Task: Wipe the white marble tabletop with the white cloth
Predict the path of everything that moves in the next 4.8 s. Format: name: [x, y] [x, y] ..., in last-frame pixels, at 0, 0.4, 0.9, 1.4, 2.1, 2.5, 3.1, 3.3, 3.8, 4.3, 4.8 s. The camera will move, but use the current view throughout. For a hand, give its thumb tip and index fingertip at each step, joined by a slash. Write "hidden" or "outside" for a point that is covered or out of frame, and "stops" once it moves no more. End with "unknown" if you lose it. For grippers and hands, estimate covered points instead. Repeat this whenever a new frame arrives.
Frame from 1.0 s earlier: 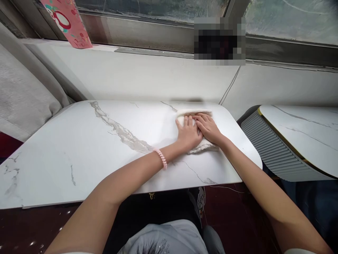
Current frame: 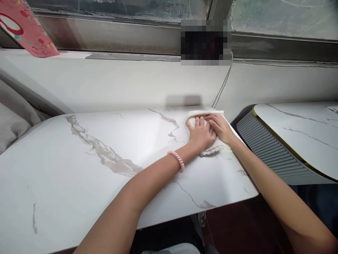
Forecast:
white cloth: [208, 132] [210, 121] [212, 127] [231, 162] [199, 155] [182, 131] [178, 121] [175, 127] [161, 177] [146, 160] [138, 125]
left hand: [215, 129]/[209, 121] [215, 116]/[211, 111] [217, 124]/[212, 117] [240, 155]/[231, 141] [206, 151]/[202, 138] [186, 128]/[186, 120] [181, 117]/[181, 112] [179, 124]/[178, 118] [164, 173]/[163, 154] [147, 158]/[148, 141] [137, 123]/[140, 114]
right hand: [209, 120]/[203, 121] [211, 109]/[207, 111] [213, 117]/[208, 118] [233, 145]/[225, 141] [201, 140]/[197, 138] [184, 120]/[181, 121] [180, 111]/[176, 112] [178, 117]/[173, 118] [160, 163]/[156, 157] [141, 147]/[140, 143] [135, 115]/[132, 116]

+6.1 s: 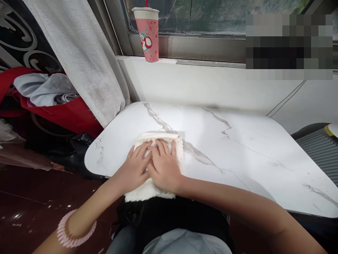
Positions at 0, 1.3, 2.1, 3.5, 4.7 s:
white cloth: [155, 164] [170, 112] [162, 130] [140, 118] [145, 142]
left hand: [152, 164]/[159, 150] [168, 109]/[171, 105] [160, 131]/[164, 120] [137, 117]/[141, 110] [142, 142]/[145, 127]
right hand: [150, 161]/[147, 148] [168, 105]/[165, 105] [159, 126]/[156, 122] [135, 112]/[135, 109] [140, 139]/[139, 131]

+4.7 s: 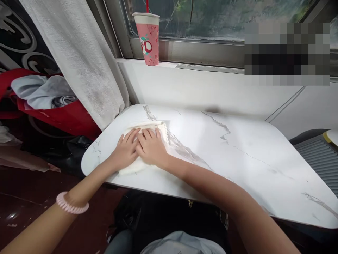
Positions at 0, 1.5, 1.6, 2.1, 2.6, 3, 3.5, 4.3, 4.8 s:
white cloth: [143, 147] [180, 116] [180, 115] [181, 117] [189, 134] [216, 168] [225, 175] [222, 126] [224, 127]
left hand: [140, 147]/[144, 131] [178, 115]/[180, 108] [179, 114]/[180, 107] [179, 115]/[179, 108] [190, 133]/[189, 123] [221, 168]/[216, 150] [231, 176]/[224, 157] [229, 123]/[226, 117] [232, 125]/[228, 118]
right hand: [138, 143]/[137, 136] [179, 111]/[175, 109] [180, 110]/[175, 108] [180, 111]/[175, 110] [191, 129]/[183, 126] [220, 162]/[209, 152] [228, 166]/[218, 158] [230, 118]/[222, 115] [230, 121]/[222, 116]

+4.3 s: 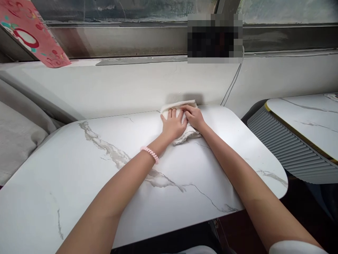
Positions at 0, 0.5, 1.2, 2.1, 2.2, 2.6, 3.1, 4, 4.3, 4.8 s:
white cloth: [181, 122] [183, 123] [225, 181] [211, 118] [210, 117] [212, 117] [225, 137] [235, 140] [225, 122] [224, 117]
left hand: [186, 118]/[183, 111] [188, 120]/[185, 112] [235, 179]/[220, 156] [216, 114]/[211, 109] [216, 111]/[211, 106] [217, 114]/[212, 108] [231, 135]/[224, 124] [244, 138]/[234, 126] [233, 119]/[227, 111] [231, 115]/[226, 107]
right hand: [186, 112]/[178, 110] [187, 115]/[179, 111] [226, 168]/[214, 155] [212, 111]/[206, 109] [212, 108]/[207, 106] [214, 110]/[208, 108] [228, 129]/[218, 124] [240, 132]/[230, 126] [231, 114]/[223, 111] [229, 111]/[223, 107]

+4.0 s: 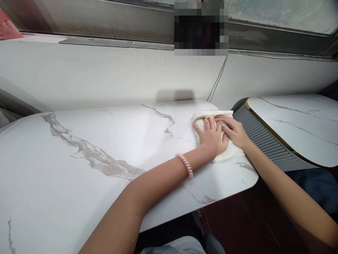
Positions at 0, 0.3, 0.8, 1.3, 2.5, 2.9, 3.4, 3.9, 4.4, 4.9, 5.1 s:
white cloth: [218, 135] [210, 118] [209, 113] [227, 144] [200, 125] [192, 112] [189, 114] [179, 140] [161, 190] [153, 157] [151, 135]
left hand: [225, 133]/[217, 122] [217, 115]/[211, 108] [215, 111]/[211, 104] [235, 142]/[229, 129] [207, 122]/[202, 114] [197, 107]/[194, 101] [194, 110]/[192, 104] [185, 137]/[181, 125] [168, 188]/[164, 164] [156, 155]/[155, 138] [154, 132]/[154, 121]
right hand: [222, 127]/[213, 122] [215, 111]/[208, 108] [213, 107]/[208, 104] [231, 136]/[226, 128] [204, 118]/[197, 114] [195, 104]/[190, 101] [193, 106]/[187, 104] [184, 132]/[177, 125] [165, 177]/[154, 163] [154, 147]/[146, 139] [153, 127]/[147, 122]

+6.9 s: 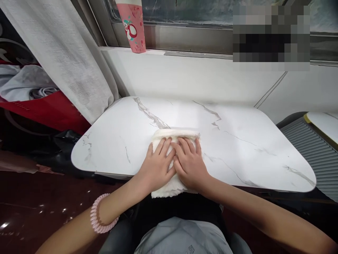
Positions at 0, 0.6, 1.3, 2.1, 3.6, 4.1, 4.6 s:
white cloth: [175, 162] [170, 121] [164, 108] [150, 155] [141, 104] [139, 112] [113, 149]
left hand: [176, 162]/[177, 146] [169, 121]/[171, 112] [163, 107]/[164, 101] [148, 156]/[153, 140] [139, 104]/[142, 98] [136, 113]/[140, 105] [110, 152]/[116, 135]
right hand: [176, 156]/[170, 144] [170, 115]/[167, 111] [164, 103]/[161, 101] [146, 152]/[143, 141] [138, 98]/[136, 97] [135, 107]/[133, 105] [103, 149]/[103, 138]

